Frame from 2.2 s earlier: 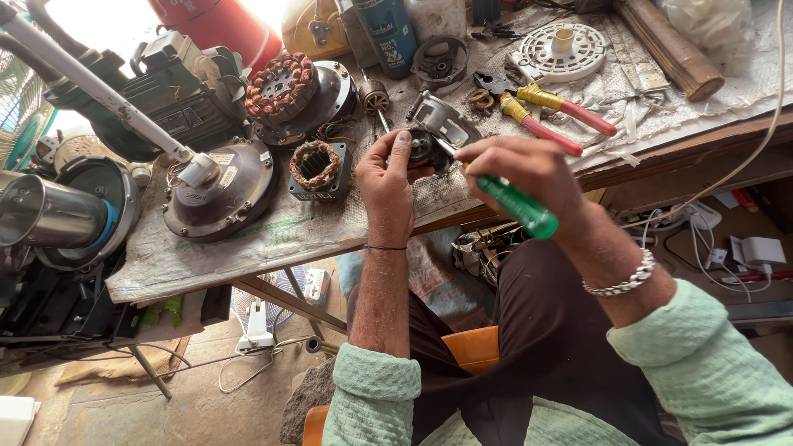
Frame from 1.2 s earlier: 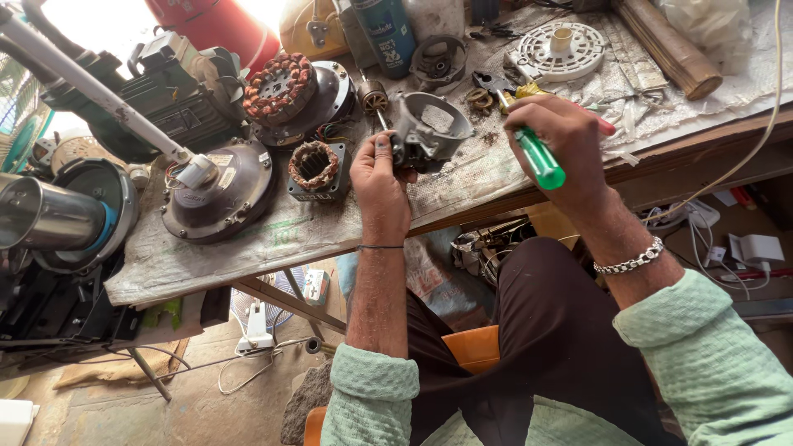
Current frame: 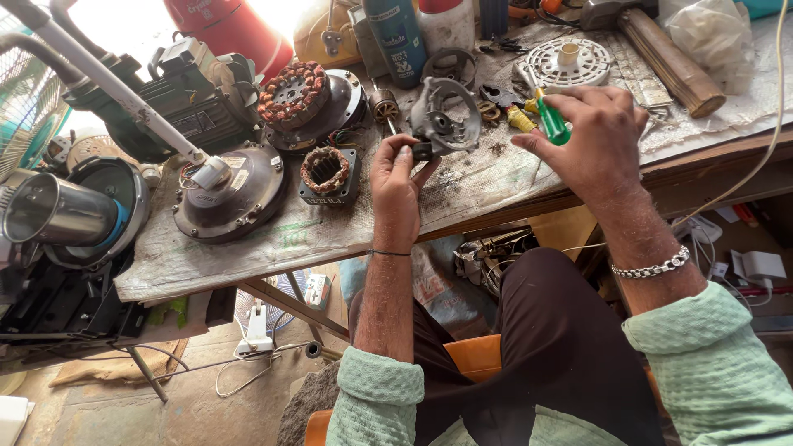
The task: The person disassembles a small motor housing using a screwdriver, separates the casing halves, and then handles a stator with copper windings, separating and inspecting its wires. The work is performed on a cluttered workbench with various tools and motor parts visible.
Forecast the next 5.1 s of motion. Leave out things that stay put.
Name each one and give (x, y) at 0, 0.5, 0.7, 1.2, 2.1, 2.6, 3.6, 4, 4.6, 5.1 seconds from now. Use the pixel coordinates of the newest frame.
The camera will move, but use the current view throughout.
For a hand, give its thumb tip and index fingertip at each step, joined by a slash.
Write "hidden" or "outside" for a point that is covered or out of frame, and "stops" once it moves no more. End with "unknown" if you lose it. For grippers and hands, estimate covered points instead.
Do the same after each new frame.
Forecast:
green-handled screwdriver: (549, 116) (548, 119) (548, 119) (548, 119) (560, 94) (510, 147) (502, 164) (526, 167) stops
grey metal motor housing half with black gearbox: (442, 119) (451, 131) (457, 133) (451, 142) (455, 153) (454, 157) (457, 157) (464, 156) (467, 155) (472, 154)
left hand: (406, 150)/(416, 144) (409, 157)/(419, 150) (417, 157)/(415, 135) (482, 184)/(423, 113) (478, 187)/(434, 115) (453, 162)/(438, 122) (443, 156)/(436, 120) (449, 156)/(443, 121) (455, 155)/(451, 121) (453, 154)/(453, 121)
right hand: (512, 145)/(550, 101) (456, 183)/(489, 98) (458, 183)/(495, 95) (473, 155)/(486, 129) (563, 93)/(596, 69) (505, 155)/(531, 126) (504, 175)/(517, 177) (539, 180)/(550, 182) (525, 181)/(534, 153) (510, 168)/(526, 159)

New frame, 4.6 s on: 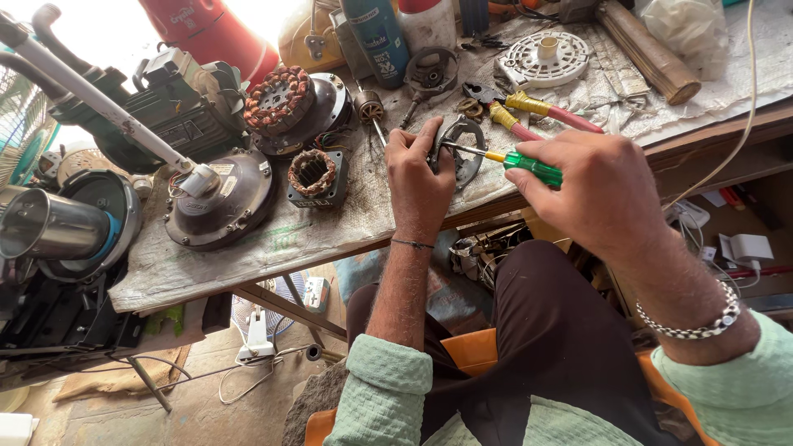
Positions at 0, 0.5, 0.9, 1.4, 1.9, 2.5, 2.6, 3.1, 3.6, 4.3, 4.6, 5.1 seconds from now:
green-handled screwdriver: (513, 161) (514, 160) (485, 155) (494, 154) (526, 160) (515, 182) (514, 185) (509, 188) (504, 186) (495, 183) (482, 178) (482, 172)
left hand: (443, 152)/(437, 119) (441, 151)/(438, 119) (443, 148)/(442, 119) (446, 147)/(443, 119) (455, 162)/(437, 120) (449, 166)/(436, 124) (451, 165)/(434, 123) (449, 165)/(433, 126) (447, 166)/(432, 128) (443, 165)/(429, 128) (442, 165)/(429, 124) (438, 160)/(433, 121)
right hand: (510, 174)/(517, 147) (495, 162)/(511, 153) (497, 168)/(517, 163) (491, 171)/(510, 153) (516, 178)/(529, 151) (501, 196)/(514, 171) (500, 199)/(515, 173) (494, 194)/(515, 181) (496, 199)/(512, 182) (492, 198)/(499, 182) (488, 198)/(490, 180) (491, 193)/(490, 175)

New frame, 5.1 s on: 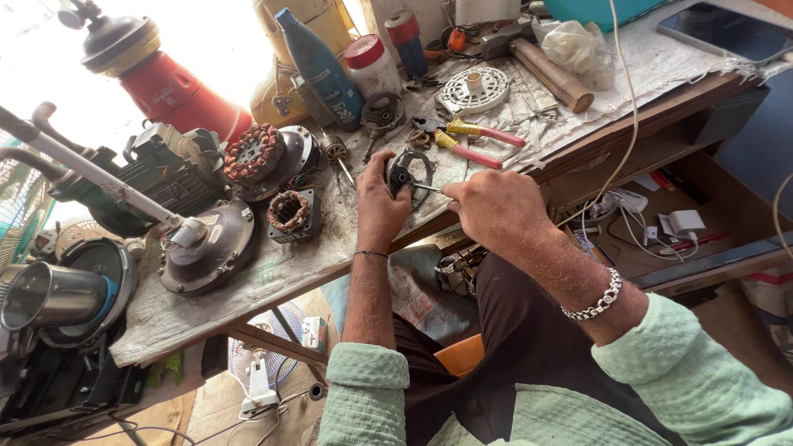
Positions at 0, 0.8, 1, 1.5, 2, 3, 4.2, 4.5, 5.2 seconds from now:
green-handled screwdriver: (440, 191) (448, 190) (464, 194) (483, 142) (479, 141) (470, 137) stops
grey metal motor housing half with black gearbox: (409, 176) (410, 171) (411, 173) (416, 176) (400, 173) (383, 171) (405, 157) (414, 158) (404, 161)
left hand: (404, 187)/(393, 153) (403, 184)/(398, 152) (404, 185)/(395, 149) (407, 193)/(400, 155) (403, 189)/(369, 152) (379, 186)/(364, 168) (420, 191)/(361, 147) (426, 194)/(365, 148) (419, 193)/(359, 151)
right hand: (451, 208)/(448, 192) (453, 194)/(450, 184) (450, 199)/(448, 187) (486, 154)/(481, 121) (420, 174)/(409, 137) (421, 182)/(406, 161) (410, 198)/(410, 160) (418, 194)/(430, 178) (419, 195)/(403, 168)

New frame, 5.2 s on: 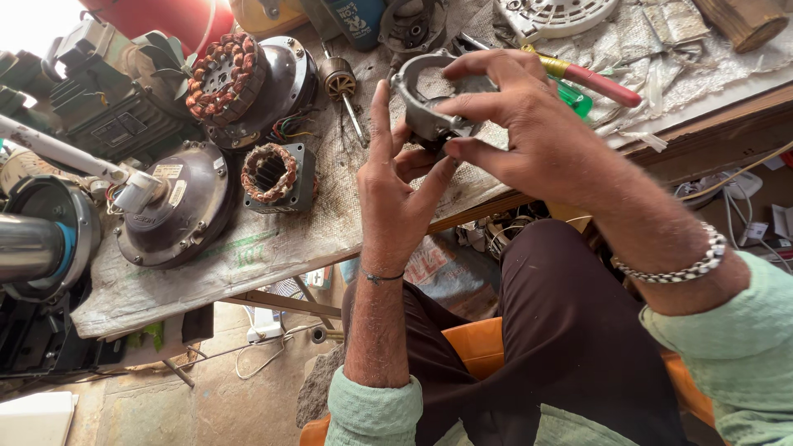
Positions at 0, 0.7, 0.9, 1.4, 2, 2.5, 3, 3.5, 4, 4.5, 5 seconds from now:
grey metal motor housing half with black gearbox: (437, 103) (411, 99) (409, 98) (416, 98) (424, 98) (426, 97) (429, 101) (432, 133) (395, 120) (348, 121) (428, 125)
left hand: (452, 150)/(375, 83) (408, 139)/(354, 90) (406, 137)/(357, 88) (417, 139)/(358, 86) (433, 147)/(362, 78) (454, 163)/(359, 83) (456, 183)/(367, 89) (464, 177)/(397, 98) (440, 160)/(353, 98) (401, 148)/(308, 119) (464, 170)/(390, 98)
right hand: (452, 154)/(434, 114) (466, 116)/(458, 67) (461, 123)/(456, 63) (461, 126)/(460, 61) (464, 120)/(467, 55) (471, 113)/(463, 52) (446, 155)/(452, 52) (454, 158)/(444, 60) (490, 105)/(486, 39) (506, 77)/(514, 28) (459, 160)/(459, 61)

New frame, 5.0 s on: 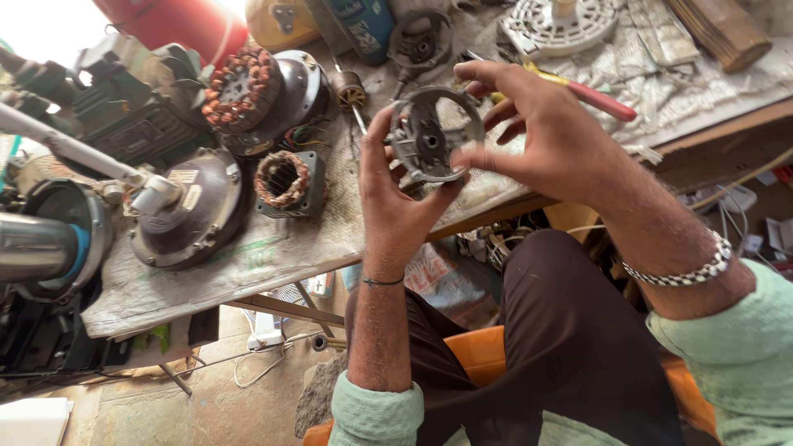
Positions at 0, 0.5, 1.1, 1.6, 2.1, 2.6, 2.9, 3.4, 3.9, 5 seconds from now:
grey metal motor housing half with black gearbox: (434, 136) (455, 128) (451, 140) (457, 138) (458, 154) (459, 162) (464, 161) (464, 161) (460, 161) (459, 150)
left hand: (467, 179)/(397, 110) (470, 170)/(404, 102) (461, 169)/(403, 108) (469, 187)/(409, 108) (407, 150)/(414, 132) (407, 147)/(417, 152) (412, 142)/(418, 155) (415, 145)/(421, 146) (413, 141)/(419, 152) (413, 148)/(411, 133)
right hand: (463, 170)/(464, 77) (467, 189)/(474, 74) (438, 194)/(478, 83) (445, 185)/(484, 98) (459, 208)/(471, 104) (464, 216)/(463, 109) (470, 214)/(463, 107) (471, 217)/(462, 106) (466, 216)/(457, 106) (478, 199)/(459, 96)

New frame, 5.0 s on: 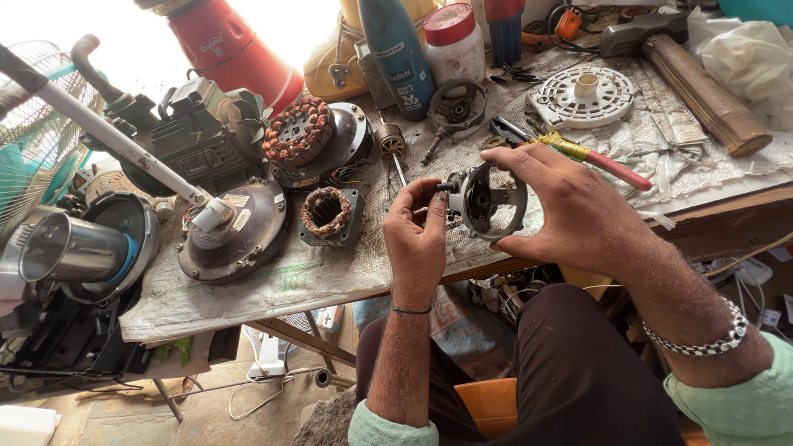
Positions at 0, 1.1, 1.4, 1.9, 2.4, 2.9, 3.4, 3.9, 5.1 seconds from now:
grey metal motor housing half with black gearbox: (484, 201) (477, 180) (451, 167) (447, 160) (440, 160) stops
grey metal motor housing half with mounting pin: (457, 105) (457, 105) (452, 104) (511, 53) (497, 205) (492, 201) (506, 191) (512, 185) (496, 190)
left hand: (441, 195)/(440, 181) (445, 190)/(443, 179) (434, 187)/(422, 180) (439, 189)/(426, 181) (472, 205)/(471, 175) (506, 253)/(486, 176) (507, 242)/(482, 169) (498, 225)/(476, 184) (496, 236)/(468, 161)
right hand: (500, 247)/(489, 154) (489, 100)/(483, 79) (458, 126)/(456, 110) (544, 84)/(545, 81) (520, 239)/(523, 225) (521, 229)/(517, 179) (515, 204)/(493, 170) (536, 188)/(505, 167) (514, 211)/(499, 167)

